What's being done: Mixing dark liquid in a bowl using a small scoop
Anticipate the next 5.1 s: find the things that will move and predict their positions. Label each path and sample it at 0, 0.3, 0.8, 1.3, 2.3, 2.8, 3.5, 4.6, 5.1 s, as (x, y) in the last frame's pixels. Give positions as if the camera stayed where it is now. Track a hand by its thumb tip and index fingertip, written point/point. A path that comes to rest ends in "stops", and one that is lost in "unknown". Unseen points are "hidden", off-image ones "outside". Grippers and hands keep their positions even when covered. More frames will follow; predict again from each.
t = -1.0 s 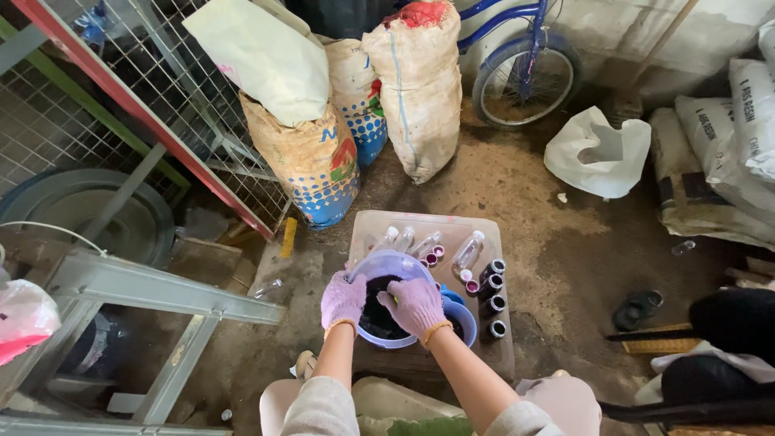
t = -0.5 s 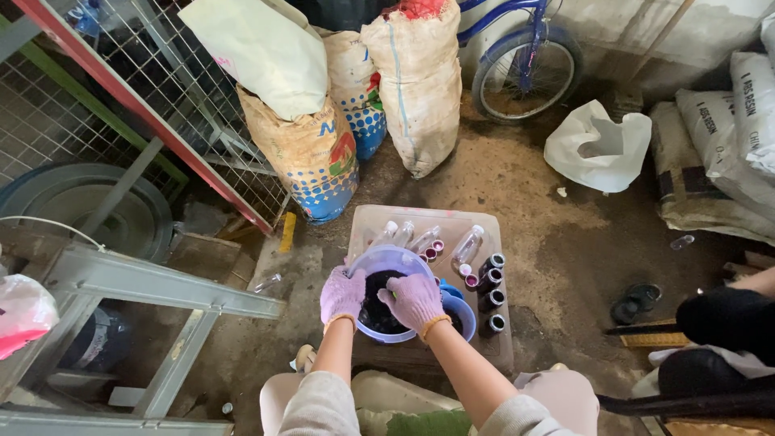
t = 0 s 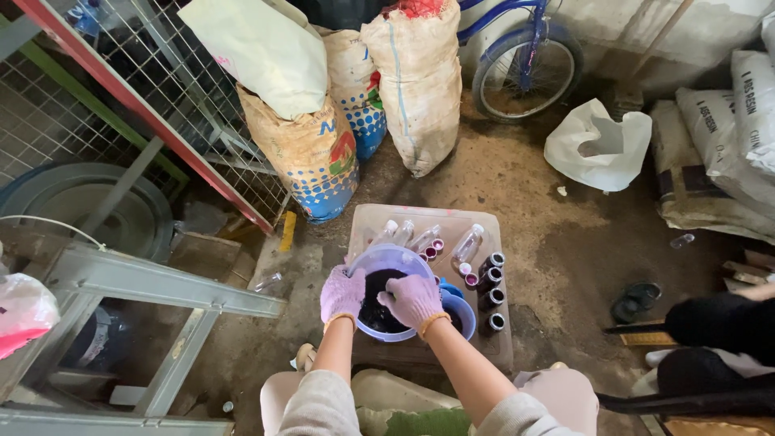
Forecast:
green plastic scoop: hidden (397, 294) hidden hidden hidden (391, 298) (395, 297) (481, 296) (495, 314)
right hand: (381, 296)/(390, 296) (380, 289)/(388, 290) (379, 291)/(390, 290) (382, 294)/(391, 294) (381, 297)/(390, 293) (378, 295)/(386, 291) (379, 285)/(386, 285) (519, 278)/(523, 279) (518, 307)/(521, 303)

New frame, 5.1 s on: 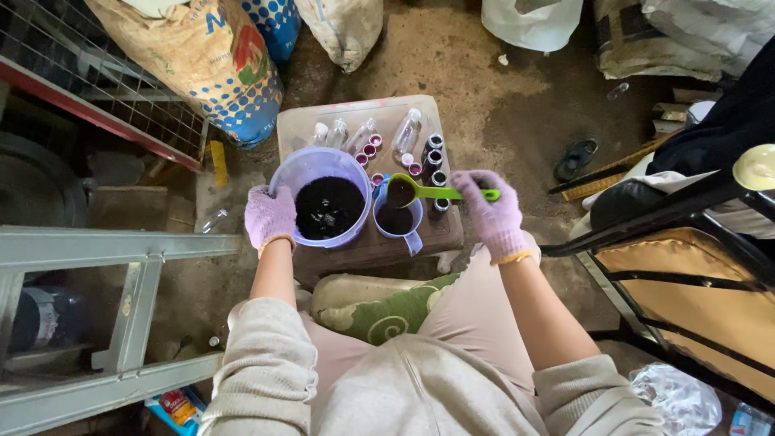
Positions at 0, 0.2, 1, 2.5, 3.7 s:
green plastic scoop: (436, 193) (429, 197) (413, 216) (405, 212) (405, 212)
right hand: (453, 178)/(457, 174) (435, 199)/(433, 192) (414, 205)/(421, 205) (356, 128)/(372, 110) (365, 111)/(370, 110)

